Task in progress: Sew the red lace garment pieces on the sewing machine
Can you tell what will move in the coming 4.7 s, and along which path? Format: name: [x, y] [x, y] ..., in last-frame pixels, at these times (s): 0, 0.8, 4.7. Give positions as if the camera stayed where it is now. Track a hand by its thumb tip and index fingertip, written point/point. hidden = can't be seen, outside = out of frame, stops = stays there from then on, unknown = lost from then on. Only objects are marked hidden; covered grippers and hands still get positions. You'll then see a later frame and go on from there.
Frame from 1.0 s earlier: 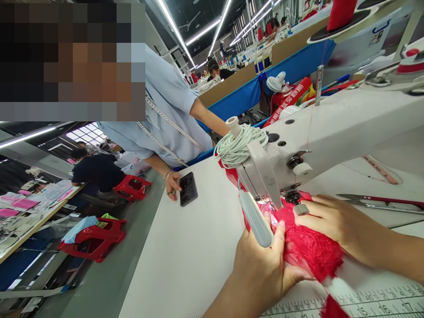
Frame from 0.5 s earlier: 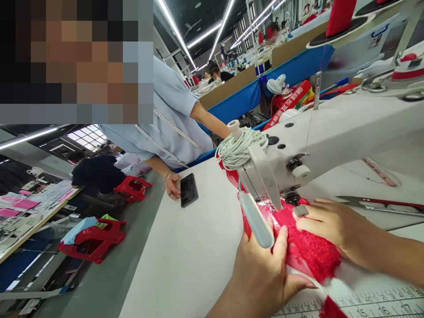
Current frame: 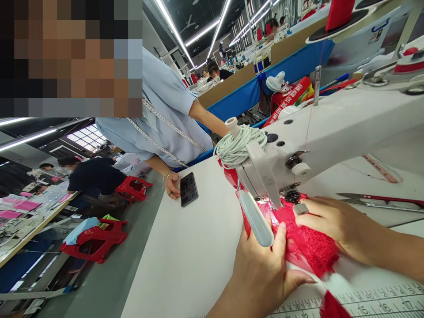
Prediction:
red lace garment: [306, 244] [301, 234] [304, 241]
left hand: [322, 283]/[282, 226] [277, 243]/[290, 242] [334, 297]/[285, 224]

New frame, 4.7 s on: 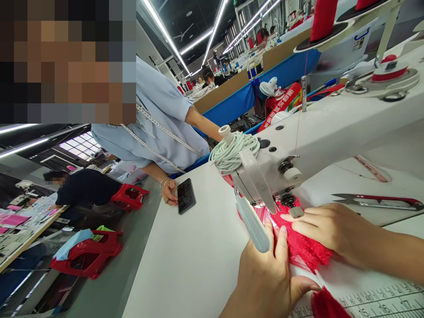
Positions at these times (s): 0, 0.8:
left hand: [334, 301]/[283, 228] [326, 292]/[280, 226]
right hand: [304, 232]/[308, 242] [303, 229]/[295, 236]

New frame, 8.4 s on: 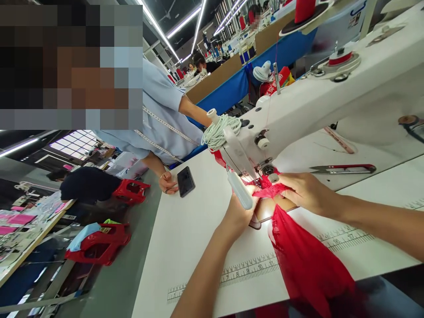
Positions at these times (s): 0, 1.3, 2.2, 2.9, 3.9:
red lace garment: [282, 216] [277, 206] [275, 205] stops
left hand: [260, 196]/[263, 198] [267, 212]/[268, 199] [289, 229]/[264, 197] [287, 227]/[263, 196] [298, 234]/[265, 196]
right hand: [282, 186]/[290, 194] [297, 186]/[291, 202] [296, 192]/[280, 201] [294, 192]/[282, 202] [292, 188]/[281, 200]

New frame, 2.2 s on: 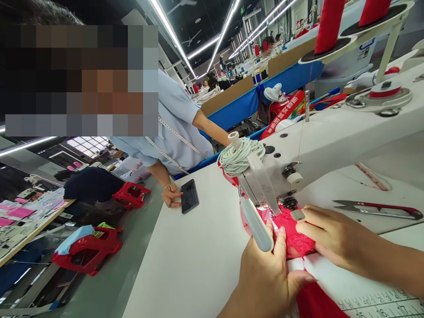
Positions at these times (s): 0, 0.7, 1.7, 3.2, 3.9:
red lace garment: [295, 244] [295, 244] [295, 242] [298, 263] [300, 271]
left hand: [317, 284]/[281, 230] [315, 281]/[279, 228] [333, 296]/[283, 230] [271, 237]/[284, 241] [281, 229]/[277, 252]

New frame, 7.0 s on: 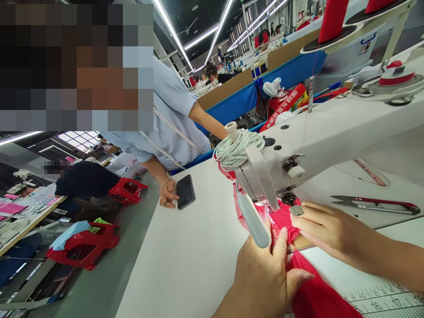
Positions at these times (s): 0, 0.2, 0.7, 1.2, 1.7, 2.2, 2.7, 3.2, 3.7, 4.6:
red lace garment: [291, 240] [290, 239] [290, 244] [291, 249] [290, 249] [294, 253] stops
left hand: [316, 278]/[283, 231] [318, 279]/[283, 229] [317, 275]/[279, 226] [321, 284]/[277, 226] [325, 285]/[279, 221] [340, 304]/[283, 225] [330, 289]/[279, 222] [323, 278]/[276, 217] [333, 294]/[284, 219] [325, 284]/[280, 218]

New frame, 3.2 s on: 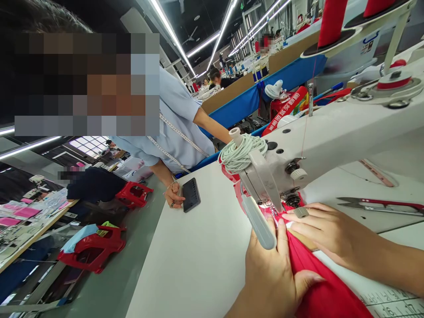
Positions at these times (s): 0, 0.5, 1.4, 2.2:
left hand: [331, 280]/[281, 219] [341, 296]/[289, 221] [332, 286]/[285, 220] [330, 276]/[286, 223]
right hand: [317, 233]/[289, 236] [315, 236]/[287, 235] [313, 238]/[298, 242] [307, 233]/[294, 237]

